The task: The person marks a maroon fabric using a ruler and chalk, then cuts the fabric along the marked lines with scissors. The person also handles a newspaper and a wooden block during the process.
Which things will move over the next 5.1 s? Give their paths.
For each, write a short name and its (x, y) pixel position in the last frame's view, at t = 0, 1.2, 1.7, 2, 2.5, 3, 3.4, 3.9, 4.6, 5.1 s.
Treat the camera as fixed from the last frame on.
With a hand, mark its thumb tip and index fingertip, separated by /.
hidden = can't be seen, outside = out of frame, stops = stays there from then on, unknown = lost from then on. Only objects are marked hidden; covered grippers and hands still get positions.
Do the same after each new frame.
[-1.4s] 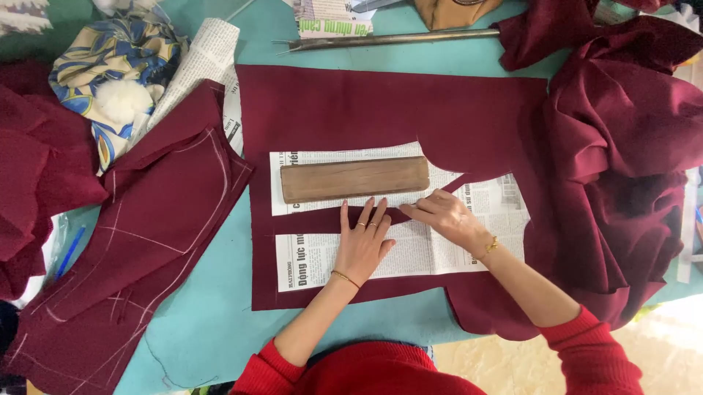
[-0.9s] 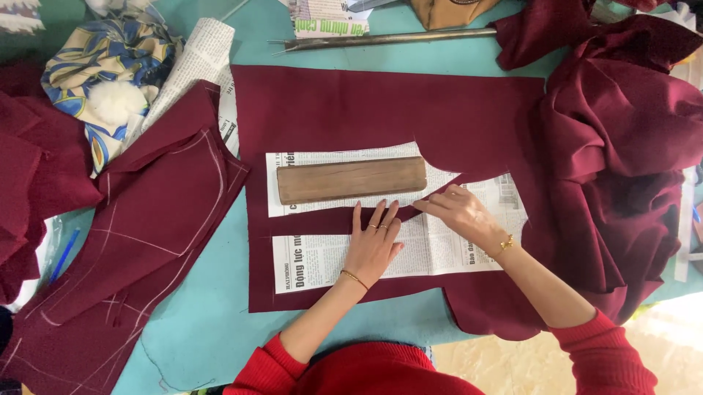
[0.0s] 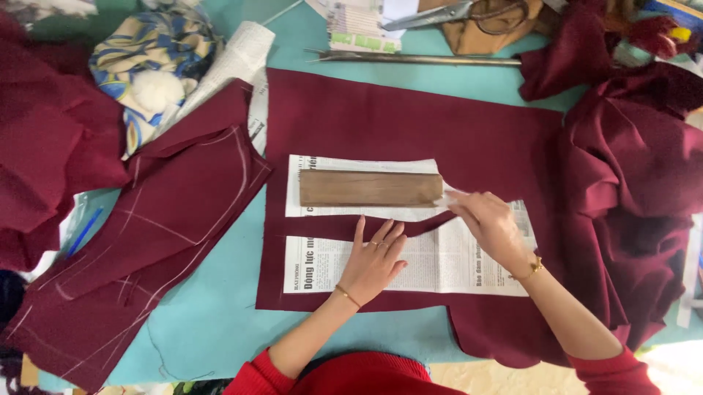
white tailor's chalk: (443, 201) (331, 151) (287, 143) (272, 121) (347, 148) (369, 150) (386, 151) (399, 149) (418, 146) (403, 157)
left hand: (407, 262)/(403, 239) (314, 184)/(300, 165) (310, 183)/(294, 162) (310, 181)/(294, 160) (369, 186)/(356, 166) (368, 186)/(346, 168) (391, 189)/(372, 170) (393, 184)/(378, 170) (426, 187)/(412, 171) (427, 185)/(411, 171)
right hand: (451, 209)/(446, 201) (336, 153)/(329, 150) (291, 145)/(281, 142) (274, 125)/(262, 113) (353, 151)/(347, 146) (366, 155)/(363, 158) (390, 150)/(383, 148) (388, 155)/(381, 158) (421, 146)/(423, 146) (408, 154)/(406, 157)

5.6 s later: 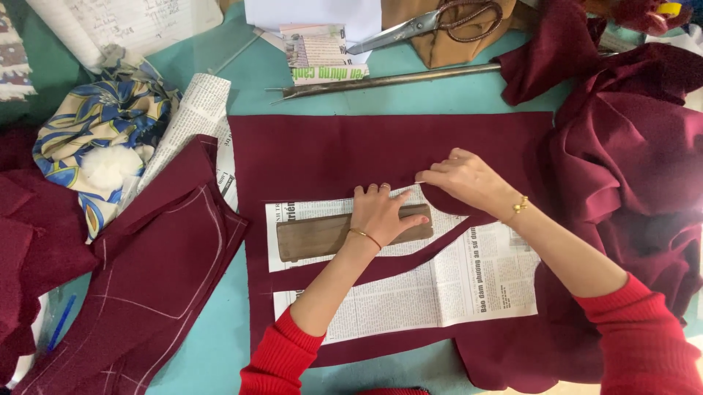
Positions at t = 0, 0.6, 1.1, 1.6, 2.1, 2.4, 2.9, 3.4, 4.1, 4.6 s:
white tailor's chalk: (420, 182) (390, 182) (362, 182) (247, 202) (243, 197) (256, 196) (270, 208) (254, 206) (244, 194) (235, 183)
left hand: (425, 218)/(407, 195) (427, 217)/(411, 195) (356, 239)/(340, 214) (277, 233)/(272, 220) (275, 224)/(263, 216) (262, 219)/(256, 215) (269, 204)/(251, 196) (270, 228)/(271, 211) stops
right hand: (426, 176)/(423, 179) (440, 174)/(433, 180) (365, 182)/(358, 175) (243, 196)/(257, 194) (243, 194)/(255, 190) (260, 195)/(267, 192) (272, 206)/(285, 203) (256, 195)/(273, 197) (256, 193)/(266, 198) (238, 186)/(246, 180)

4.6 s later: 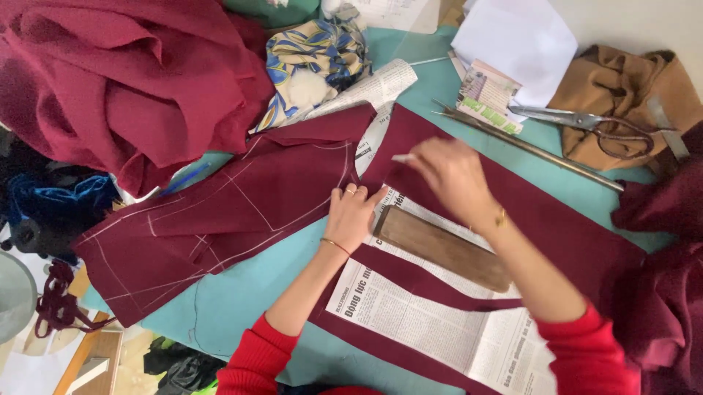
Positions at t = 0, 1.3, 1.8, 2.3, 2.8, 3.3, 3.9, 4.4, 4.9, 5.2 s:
white tailor's chalk: (402, 158) (354, 250) (390, 262) (388, 252) (346, 237) (410, 265) (409, 262) (437, 276) (422, 265) (450, 281)
left hand: (373, 208)/(386, 192) (366, 230)/(383, 190) (364, 241)/(380, 191) (361, 236)/(381, 189) (361, 230)/(382, 188) (369, 240)/(382, 192) (371, 242)/(384, 190) (387, 248)/(391, 188) (420, 257)/(437, 224) (412, 257)/(437, 225)
right hand: (404, 161)/(411, 161) (351, 261)/(353, 253) (395, 267)/(396, 266) (389, 257)/(391, 260) (350, 242)/(355, 250) (410, 266)/(412, 267) (410, 265)/(410, 271) (442, 285)/(439, 284) (430, 274)/(423, 273) (454, 287)/(449, 283)

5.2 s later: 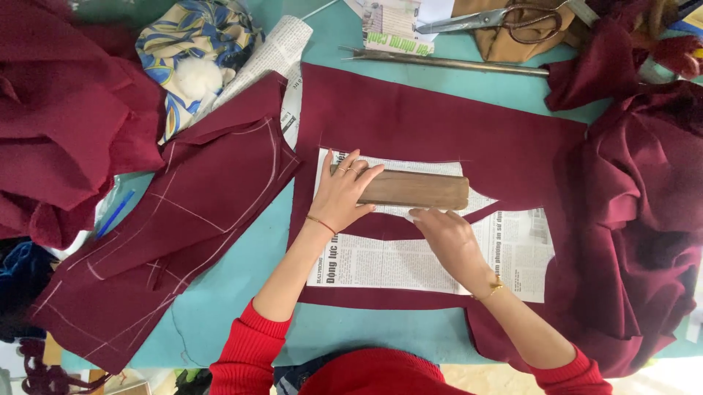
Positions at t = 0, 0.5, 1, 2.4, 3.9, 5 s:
white tailor's chalk: (411, 216) (401, 153) (395, 148) (384, 220) (454, 179) (544, 229)
wooden block: (400, 188) (400, 188) (400, 188) (400, 188) (390, 100) (226, 245)
short newspaper pattern piece: (402, 188) (402, 188) (402, 188) (402, 188) (381, 191) (560, 104)
left hand: (373, 208)/(384, 169) (378, 213)/(375, 168) (383, 215)/(374, 168) (373, 210)/(375, 167) (360, 125)/(360, 79) (235, 287)/(182, 278)
right hand: (416, 220)/(411, 218) (403, 154)/(405, 141) (397, 151)/(399, 140) (390, 221)/(395, 216) (452, 179)/(459, 178) (554, 226)/(552, 231)

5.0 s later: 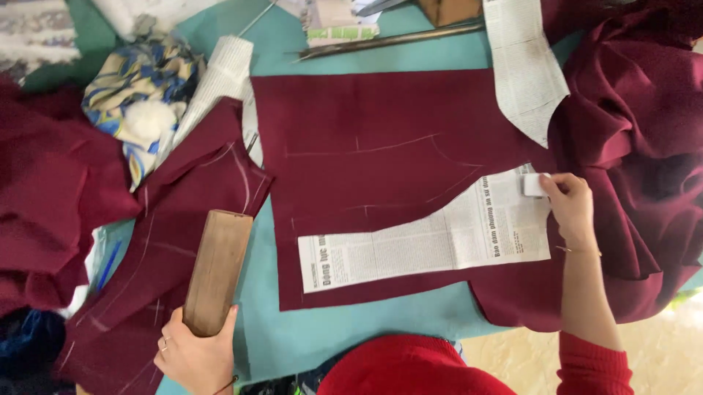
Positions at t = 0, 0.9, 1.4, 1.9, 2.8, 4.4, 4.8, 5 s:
white tailor's chalk: (534, 184) (562, 185) (576, 218) (559, 215) (605, 58) hidden (536, 246) (431, 276)
wooden block: (218, 272) (208, 300) stops
short newspaper pattern piece: (523, 55) (523, 55) (523, 55) (523, 55) (523, 55) (121, 59) (50, 178) (50, 178)
long newspaper pattern piece: (428, 241) (447, 245) (462, 245) (462, 245) outside (132, 169) (77, 301) (77, 301)
long clear plastic ruler: outside outside outside outside outside hidden (568, 113) (418, 172)
left hand: (236, 310)/(180, 312) (342, 304)/(307, 289) (457, 269)/(451, 239) (493, 265)/(490, 229) (488, 232)/(483, 215) (86, 189)/(76, 189) (46, 182)/outside (266, 190)/(255, 165)
right hand: (544, 179)/(543, 185) (571, 181)/(576, 187) (586, 212)/(588, 220) (567, 208)/(566, 211) (621, 47)/(620, 57) unknown

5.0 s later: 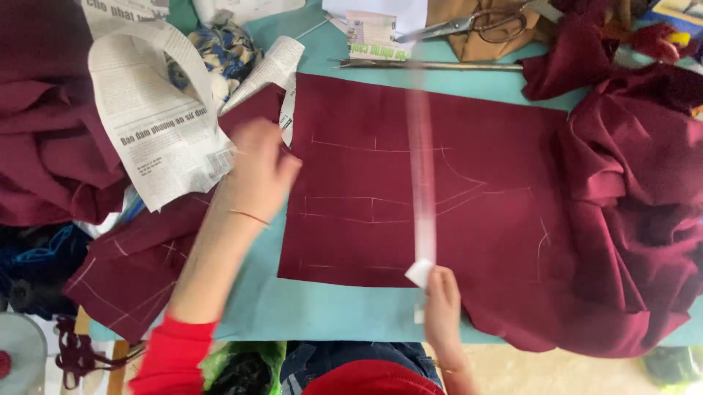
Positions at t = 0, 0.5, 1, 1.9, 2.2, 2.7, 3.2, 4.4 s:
white tailor's chalk: (420, 273) (326, 303) (304, 331) (328, 153) (320, 142) (318, 147) (325, 263) (311, 220)
long clear plastic ruler: (422, 176) (343, 180) (289, 200) (287, 203) (287, 200) (289, 200) (289, 213) (277, 271)
left hand: (289, 159)/(284, 135) (344, 185)/(337, 156) (292, 194)/(289, 171) (297, 193)/(291, 170) (298, 193)/(291, 171) (299, 195)/(290, 173) (298, 199)/(292, 176) (295, 244)/(285, 224)
right hand: (436, 275)/(427, 281) (339, 295)/(336, 305) (308, 314)/(315, 327) (328, 155)/(335, 144) (320, 142)/(325, 131) (319, 147)/(320, 140) (328, 263)/(322, 251) (311, 224)/(312, 211)

